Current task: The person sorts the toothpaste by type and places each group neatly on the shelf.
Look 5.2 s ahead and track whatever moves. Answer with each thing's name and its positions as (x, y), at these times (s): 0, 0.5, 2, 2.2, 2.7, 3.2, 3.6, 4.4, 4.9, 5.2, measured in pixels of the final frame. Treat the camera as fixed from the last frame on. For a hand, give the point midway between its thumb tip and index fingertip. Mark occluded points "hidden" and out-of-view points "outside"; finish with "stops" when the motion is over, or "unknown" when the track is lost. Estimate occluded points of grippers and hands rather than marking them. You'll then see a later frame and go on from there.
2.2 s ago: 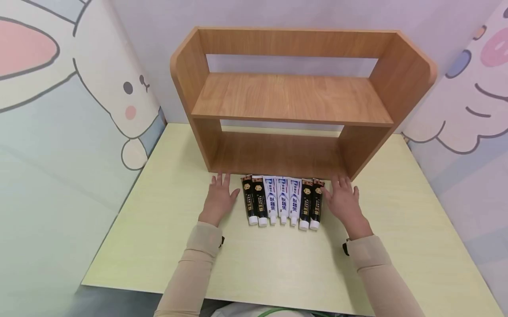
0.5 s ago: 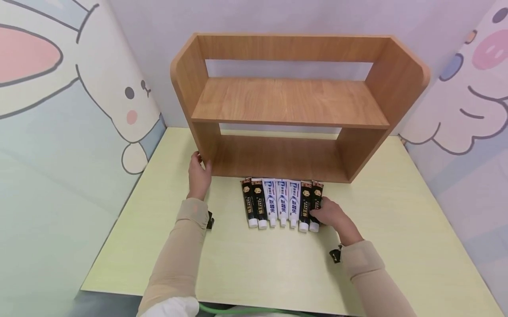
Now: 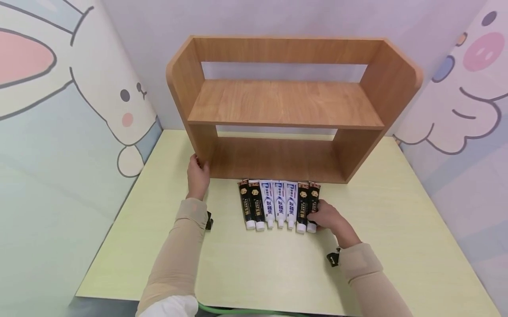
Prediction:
black toothpaste tube: (313, 207) (314, 206) (321, 187) (323, 184) (324, 177) (324, 170) (322, 166) stops
right hand: (314, 215) (316, 212) (324, 190) (325, 188) (329, 179) (328, 173) (325, 169) (324, 165) (325, 165) (329, 162)

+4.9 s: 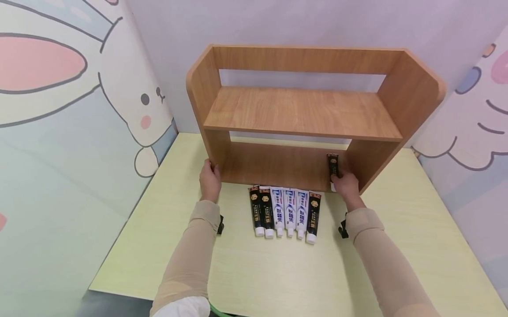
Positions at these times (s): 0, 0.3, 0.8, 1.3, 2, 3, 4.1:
right hand: (337, 174) (342, 171) (334, 181) (322, 194) (318, 212) (316, 221) (322, 214)

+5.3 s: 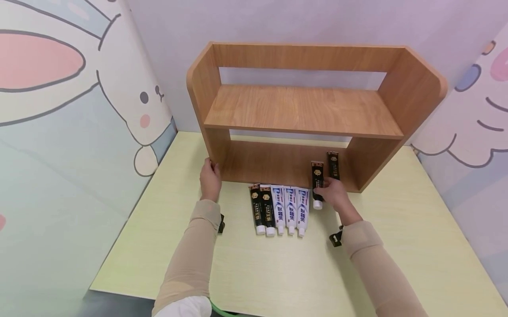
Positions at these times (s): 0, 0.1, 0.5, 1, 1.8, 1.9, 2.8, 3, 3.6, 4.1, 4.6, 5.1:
black toothpaste tube: (317, 185) (318, 183) (316, 176) (315, 171) stops
right hand: (323, 185) (323, 183) (322, 177) (319, 173) (317, 172) (317, 172) (317, 169) (317, 172) (318, 172) (312, 182) (309, 195) (310, 211)

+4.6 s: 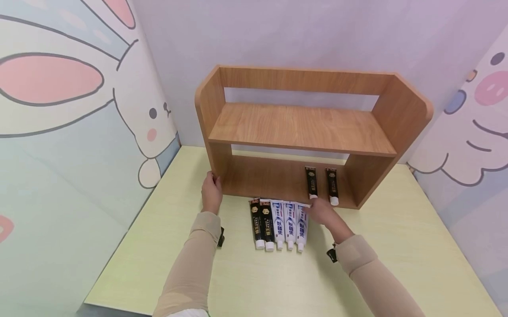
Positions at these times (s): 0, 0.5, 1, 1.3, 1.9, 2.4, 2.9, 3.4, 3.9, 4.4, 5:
white and blue toothpaste tube: (302, 227) (302, 227) (302, 228) (302, 228) (302, 228) (305, 228) (308, 228) (307, 223) (309, 211) (312, 200) (328, 176)
right hand: (308, 208) (309, 224) (303, 236) (303, 237) (304, 236) (309, 235) (312, 235) (311, 229) (313, 218) (317, 208) (332, 183)

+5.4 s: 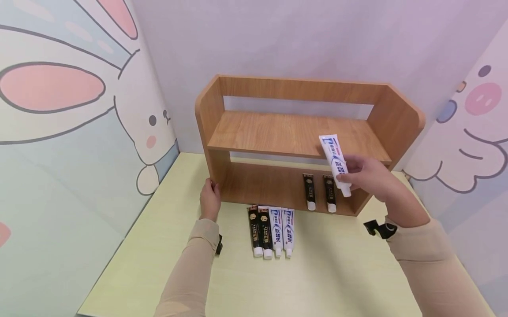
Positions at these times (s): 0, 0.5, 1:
white and blue toothpaste tube: (337, 164) (345, 151) (345, 144)
right hand: (341, 168) (347, 153) (347, 147)

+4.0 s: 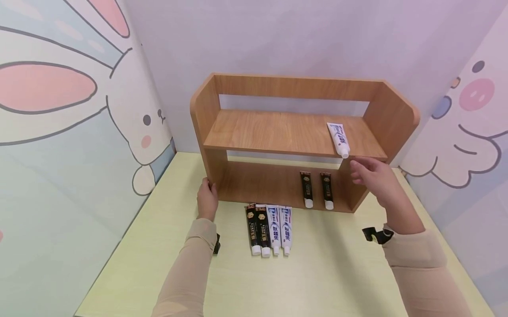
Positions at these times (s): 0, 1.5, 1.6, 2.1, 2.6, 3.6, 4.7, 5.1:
right hand: (356, 158) (307, 203) (305, 204) (293, 214) (289, 229) (287, 236) (288, 236) (291, 238)

